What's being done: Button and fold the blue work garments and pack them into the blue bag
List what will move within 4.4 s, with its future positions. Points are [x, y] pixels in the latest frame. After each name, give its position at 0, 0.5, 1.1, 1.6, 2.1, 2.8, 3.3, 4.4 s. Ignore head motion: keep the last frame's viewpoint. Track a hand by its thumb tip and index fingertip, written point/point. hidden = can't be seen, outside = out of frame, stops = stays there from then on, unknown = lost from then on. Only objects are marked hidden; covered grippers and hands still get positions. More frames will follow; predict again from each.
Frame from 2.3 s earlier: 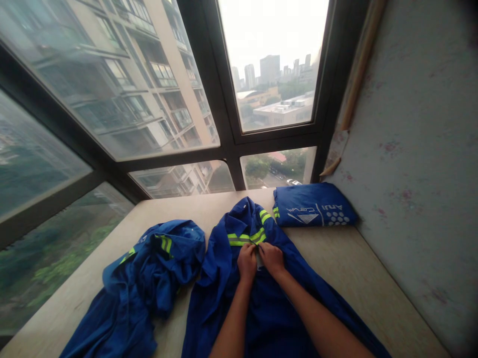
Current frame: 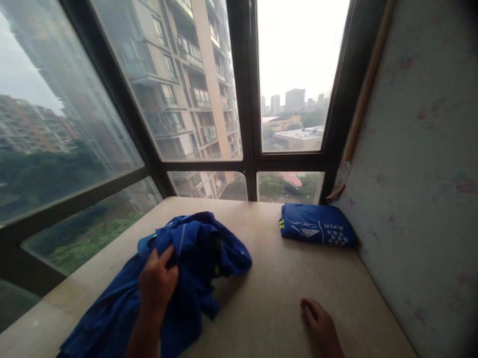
blue work jacket with reflective stripes: [187, 268] [164, 259] stops
blue work jacket with reflective stripes: [317, 224] [317, 224] [317, 224] [317, 224] [316, 221] [298, 265] [290, 295] [250, 292]
left hand: [176, 263]/[177, 247] [191, 254]/[186, 243] [243, 269]/[241, 258] [244, 270]/[244, 257] [246, 271]/[244, 258] [246, 269]/[244, 256] [246, 297]/[253, 285] [252, 306]/[249, 285]
right hand: [305, 306]/[299, 304] [301, 305]/[295, 305] [302, 301]/[297, 300] [320, 240]/[317, 228] [317, 235]/[311, 228] [308, 235]/[302, 235] [291, 312]/[292, 286] [248, 298]/[242, 287]

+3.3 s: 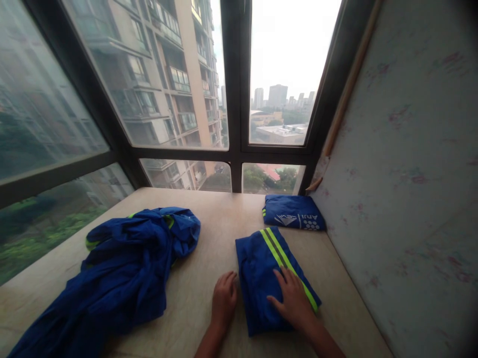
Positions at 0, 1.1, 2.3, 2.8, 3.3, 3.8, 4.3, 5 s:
blue work jacket with reflective stripes: [273, 278] [235, 281] [257, 277] [264, 270] [268, 266] [267, 267] [272, 283] [265, 286]
left hand: [232, 286]/[238, 273] [238, 293]/[234, 274] [242, 291]/[245, 267] [186, 283]/[183, 281] [224, 284]/[227, 273] [220, 252]/[217, 239] [211, 256]/[210, 244] [202, 272]/[204, 258]
right hand: [274, 294]/[275, 271] [234, 286]/[228, 277] [283, 272]/[281, 253] [321, 248]/[318, 240] [282, 263]/[285, 251] [289, 274]/[279, 271] unknown

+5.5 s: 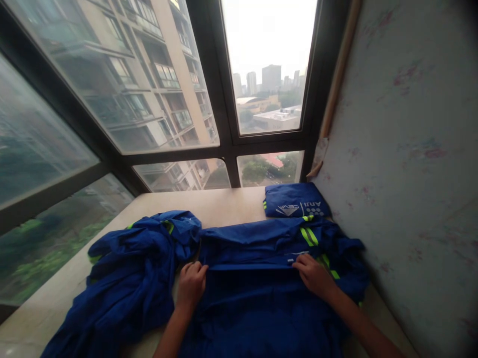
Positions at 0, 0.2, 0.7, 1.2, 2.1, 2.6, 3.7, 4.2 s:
blue work jacket with reflective stripes: [269, 283] [270, 288] [271, 284] [265, 275] [262, 269] [259, 275] [271, 293] [263, 294]
left hand: [202, 274]/[209, 269] [199, 291]/[208, 280] [209, 280]/[213, 271] [319, 263]/[319, 248] [314, 257]/[319, 260] [313, 261]/[316, 257] [232, 275]/[238, 263] [218, 287]/[216, 278]
right hand: [300, 268]/[291, 268] [306, 282]/[294, 277] [327, 252]/[320, 244] [323, 246]/[320, 246] [322, 253]/[318, 252] [315, 246]/[318, 247] [320, 241]/[323, 250] [254, 252]/[249, 246]

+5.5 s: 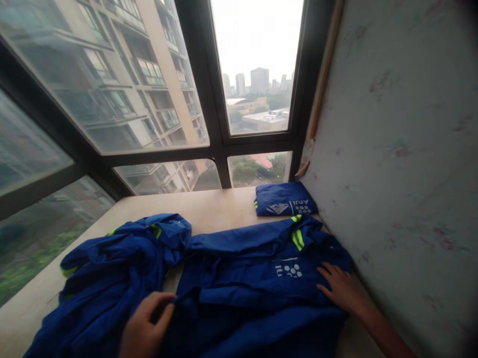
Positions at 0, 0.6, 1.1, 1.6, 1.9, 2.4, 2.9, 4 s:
blue work jacket with reflective stripes: [258, 288] [244, 288] [184, 287] [140, 286] [119, 286] [129, 251] stops
blue work jacket with reflective stripes: [285, 200] [285, 200] [285, 200] [285, 200] [285, 200] [285, 200] [285, 198] [272, 253]
left hand: [174, 308]/[177, 303] [255, 276]/[238, 240] unknown
right hand: [320, 282]/[315, 268] [262, 241]/[256, 242] [268, 247]/[263, 247] [274, 276]/[266, 276] [278, 283]/[269, 277] [281, 262]/[274, 259] [276, 216]/[278, 211] [272, 249]/[259, 243]

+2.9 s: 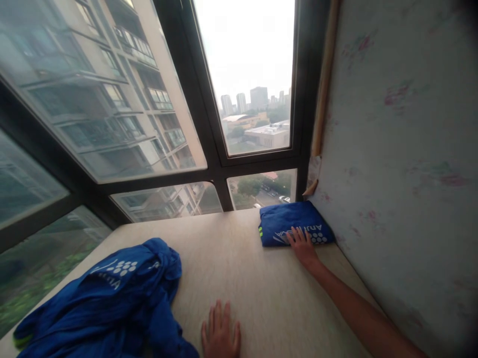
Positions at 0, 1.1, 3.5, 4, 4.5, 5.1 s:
blue work jacket with reflective stripes: [295, 225] [284, 309] [282, 312] [249, 297] [243, 303] [247, 295]
left hand: [229, 326]/[226, 305] [221, 328]/[227, 307] [258, 357]/[252, 339] [264, 350]/[259, 336] outside/[229, 344] [201, 320]/[208, 298]
right hand: [286, 249]/[287, 241] [284, 306]/[267, 296] [324, 319]/[324, 298] unknown

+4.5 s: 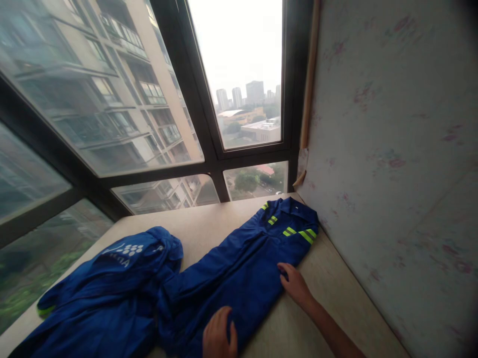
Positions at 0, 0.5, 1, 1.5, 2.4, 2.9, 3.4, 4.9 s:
blue work jacket with reflective stripes: [239, 276] [243, 270] [239, 270] [252, 291] [251, 290] [255, 287] [256, 286] [253, 293]
left hand: [227, 323]/[227, 309] [204, 290]/[209, 274] [215, 332]/[220, 325] [234, 328]/[240, 315] unknown
right hand: [280, 279]/[272, 269] [277, 283]/[267, 275] [286, 263]/[284, 256] [324, 293]/[313, 286] [275, 243]/[270, 236] [289, 260]/[280, 260] [290, 262]/[281, 260] [291, 263]/[282, 261]

